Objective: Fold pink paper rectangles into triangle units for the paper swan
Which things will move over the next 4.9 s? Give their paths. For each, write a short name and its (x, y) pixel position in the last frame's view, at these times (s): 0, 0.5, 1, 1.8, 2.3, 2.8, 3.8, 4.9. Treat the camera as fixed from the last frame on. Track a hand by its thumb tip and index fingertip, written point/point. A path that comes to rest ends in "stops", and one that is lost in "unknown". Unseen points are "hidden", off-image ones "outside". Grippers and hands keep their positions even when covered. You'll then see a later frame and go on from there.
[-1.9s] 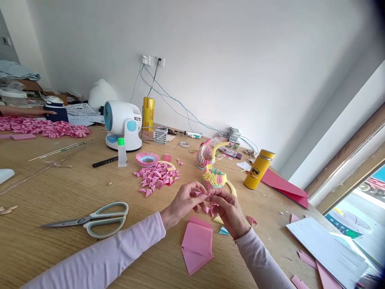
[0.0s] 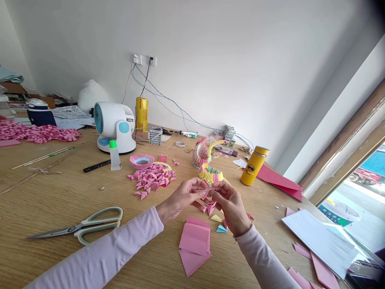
left hand: (212, 191)/(208, 190) (212, 191)/(208, 189) (209, 192)/(201, 186) (209, 190)/(208, 191) (209, 188)/(209, 192) (211, 191)/(207, 193) (208, 196)/(214, 198) (212, 191)/(209, 193)
right hand: (210, 191)/(212, 187) (211, 190)/(214, 187) (209, 191)/(208, 190) (210, 190)/(208, 198) (209, 191)/(208, 198) (206, 193)/(205, 200) (206, 193)/(205, 197) (210, 192)/(207, 195)

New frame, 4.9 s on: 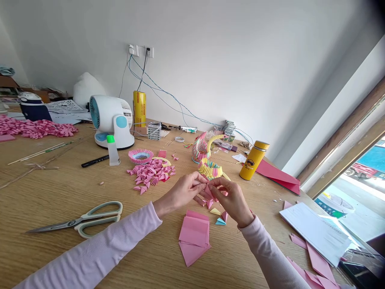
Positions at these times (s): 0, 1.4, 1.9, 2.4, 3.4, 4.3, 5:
small folded pink paper unit: (207, 188) (209, 180) (206, 183) (203, 185) (203, 184) (205, 186) (207, 185)
left hand: (211, 185)/(209, 187) (208, 177)/(206, 177) (210, 181)/(211, 185) (211, 183)/(210, 184) (210, 186)/(205, 186) (210, 187)/(206, 186) (211, 184)/(208, 187)
right hand: (210, 186)/(207, 189) (210, 183)/(215, 177) (210, 187)/(211, 177) (211, 191)/(201, 186) (205, 190)/(205, 184) (209, 185)/(206, 189) (209, 186)/(206, 189)

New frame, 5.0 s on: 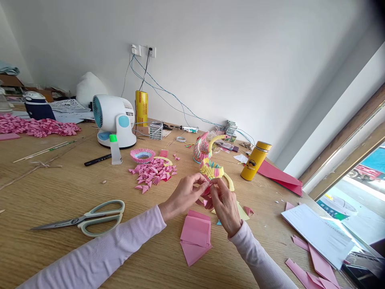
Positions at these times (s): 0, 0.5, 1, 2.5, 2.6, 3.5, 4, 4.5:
right hand: (211, 186)/(208, 189) (214, 183)/(206, 186) (213, 181)/(209, 183) (216, 182)/(212, 177) (217, 182)/(214, 176) (222, 183)/(218, 177) (219, 183)/(215, 178) (218, 182)/(213, 179)

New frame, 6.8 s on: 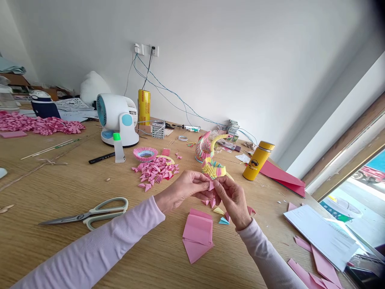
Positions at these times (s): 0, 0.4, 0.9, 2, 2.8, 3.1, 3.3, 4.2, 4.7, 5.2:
small folded pink paper unit: (212, 185) (213, 184) (211, 185) (200, 195) (200, 198) (198, 199) (197, 200) hidden hidden hidden
left hand: (217, 184)/(216, 189) (218, 189)/(216, 186) (215, 187)/(212, 184) (202, 196)/(200, 197) (190, 201)/(204, 196) (187, 205)/(200, 199) (187, 207)/(198, 203) (197, 206)/(200, 208) (196, 207)/(201, 206) (194, 198)/(199, 196)
right hand: (215, 183)/(213, 188) (217, 181)/(216, 186) (212, 186)/(211, 186) (204, 197)/(203, 199) (201, 203)/(199, 206) (205, 206)/(199, 207) (205, 208)/(200, 208) (201, 211)/(202, 217) (201, 211)/(202, 216) (203, 201)/(200, 203)

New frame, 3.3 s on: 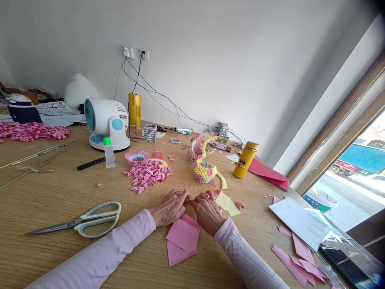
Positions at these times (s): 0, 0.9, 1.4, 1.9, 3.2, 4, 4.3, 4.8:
pink paper rectangle: hidden hidden hidden hidden (187, 216) (193, 207) (190, 198) (197, 208)
stack of pink paper rectangles: (183, 235) (183, 235) (183, 235) (183, 235) (187, 223) (194, 216) (196, 222) (196, 226)
left hand: (180, 207)/(190, 202) (189, 206)/(192, 207) (188, 206)/(193, 205) (186, 198)/(192, 196) (186, 215)/(175, 214) (186, 203)/(180, 202) (184, 196)/(181, 198) (195, 208)/(193, 210)
right hand: (197, 207)/(192, 208) (194, 210)/(195, 216) (193, 210)/(195, 215) (196, 201)/(192, 202) (199, 214)/(195, 206) (208, 207)/(202, 198) (210, 204)/(201, 206) (203, 208)/(204, 212)

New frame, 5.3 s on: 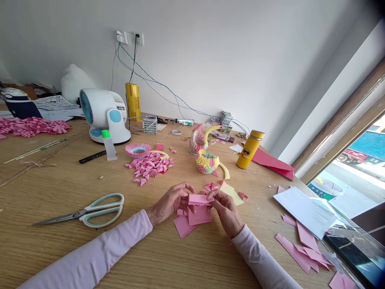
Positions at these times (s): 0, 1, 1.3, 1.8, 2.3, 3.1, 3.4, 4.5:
left hand: (194, 193)/(196, 195) (200, 199)/(201, 206) (201, 196)/(204, 207) (202, 200)/(203, 208) (201, 193)/(200, 206) (199, 192)/(198, 197) (198, 192)/(196, 195) (199, 198)/(199, 197)
right hand: (208, 197)/(208, 201) (209, 194)/(209, 186) (206, 195)/(208, 187) (203, 196)/(206, 187) (205, 194)/(205, 189) (207, 193)/(206, 191) (204, 195)/(204, 199) (203, 198)/(202, 198)

